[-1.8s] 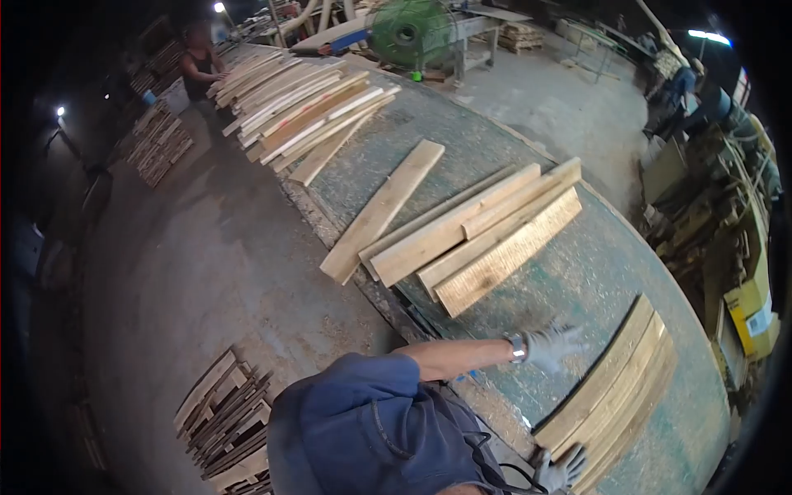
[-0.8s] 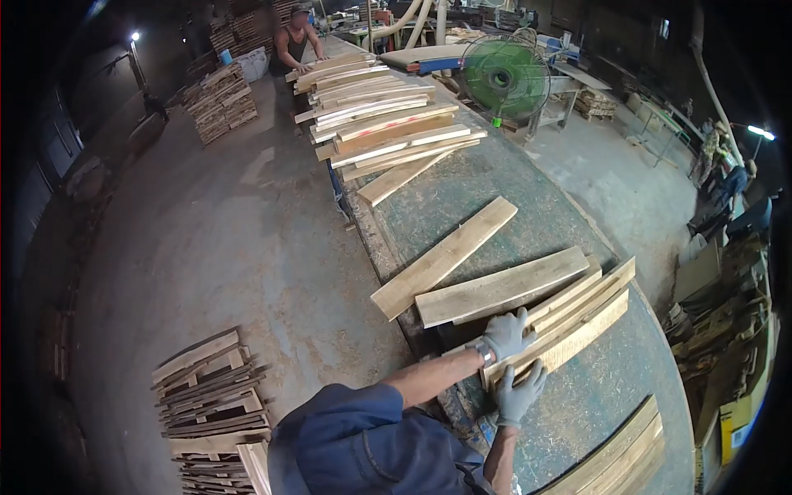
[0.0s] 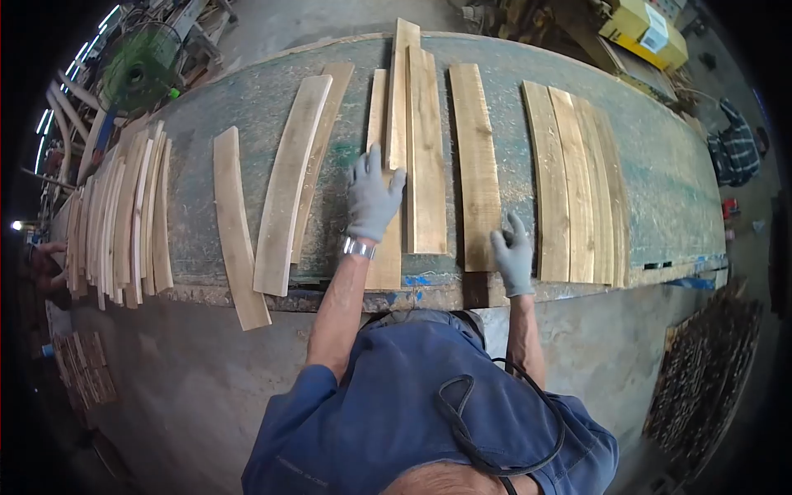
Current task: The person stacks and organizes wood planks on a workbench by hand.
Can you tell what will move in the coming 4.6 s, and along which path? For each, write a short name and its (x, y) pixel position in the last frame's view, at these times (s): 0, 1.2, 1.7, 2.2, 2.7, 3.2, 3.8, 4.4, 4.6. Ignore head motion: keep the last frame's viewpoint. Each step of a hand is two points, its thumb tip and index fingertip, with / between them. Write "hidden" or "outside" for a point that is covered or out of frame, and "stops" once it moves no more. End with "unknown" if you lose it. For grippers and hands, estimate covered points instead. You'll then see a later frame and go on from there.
set of side-by-side wood planks: (575, 186) (575, 186) (575, 186) (575, 186) (575, 186) (575, 186) (610, 182) (664, 194) (673, 199)
pale rough-sawn wood plank: (475, 167) (501, 183) (501, 183) (500, 176) (503, 174) (511, 166) (509, 174) (546, 173) (581, 183)
knotty light wood plank: (427, 155) (465, 184) (467, 180) (465, 178) (468, 178) (471, 169) (474, 168) (515, 173) (551, 183)
tan wood plank: (402, 99) (428, 176) (434, 156) (418, 190) (436, 185) (442, 172) (437, 171) (482, 176) (522, 184)
light golden wood plank: (382, 179) (387, 178) (372, 173) (367, 185) (396, 170) (401, 159) (398, 157) (444, 165) (488, 173)
left hand: (401, 171)/(370, 144) (413, 241)/(392, 210) (394, 248)/(362, 210) (372, 222)/(345, 194) (416, 206)/(391, 174) (450, 290)/(449, 241) (418, 180)/(394, 149) (472, 196)/(442, 161) (523, 203)/(492, 168)
right hand: (492, 233)/(505, 213) (414, 295)/(435, 244) (445, 270)/(451, 230) (495, 253)/(524, 230) (482, 251)/(514, 230) (479, 276)/(502, 239) (554, 194)/(566, 178) (645, 212)/(653, 202) (643, 202)/(653, 196)

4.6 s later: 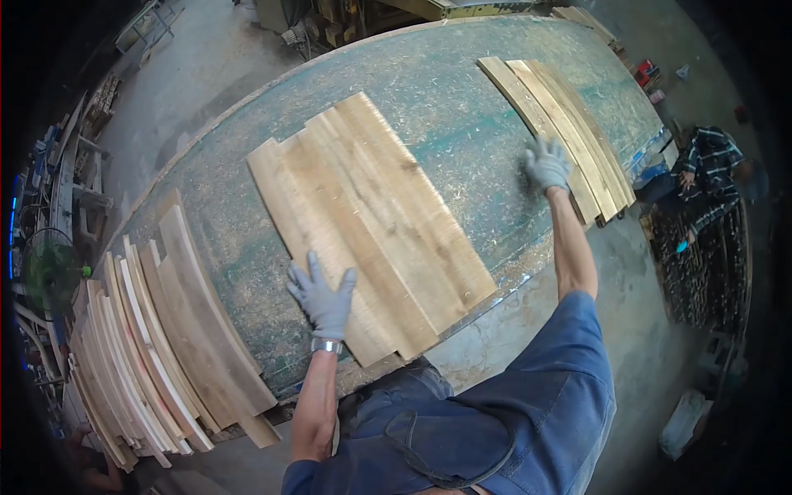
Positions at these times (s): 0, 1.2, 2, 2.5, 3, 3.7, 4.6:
pale rough-sawn wood plank: (418, 198) (524, 171) stops
knotty light wood plank: (386, 217) (498, 185) stops
tan wood plank: (353, 241) (471, 199) stops
light golden wood plank: (316, 251) (442, 210) stops
wide gray-brown wood plank: hidden (251, 237) (261, 241) (285, 254) (301, 253) (271, 235) (276, 281)
weathered beige wood plank: hidden (365, 192) (350, 222) (349, 225) (371, 183) (369, 165) (369, 165)
wood plank with red mark: hidden hidden hidden (214, 286) (210, 284) (210, 311) (210, 311)
left hand: (353, 272)/(308, 254) (375, 292)/(361, 256) (358, 288)/(345, 256) (270, 309)/(259, 292) (257, 317)/(244, 297) (253, 324)/(231, 303) (275, 319)/(253, 296)
right hand: (526, 155)/(537, 138) (439, 264)/(464, 233) (392, 319)/(414, 294) (300, 311)/(319, 266) (391, 243)/(421, 210) (299, 360)/(311, 317) (411, 276)/(435, 261)

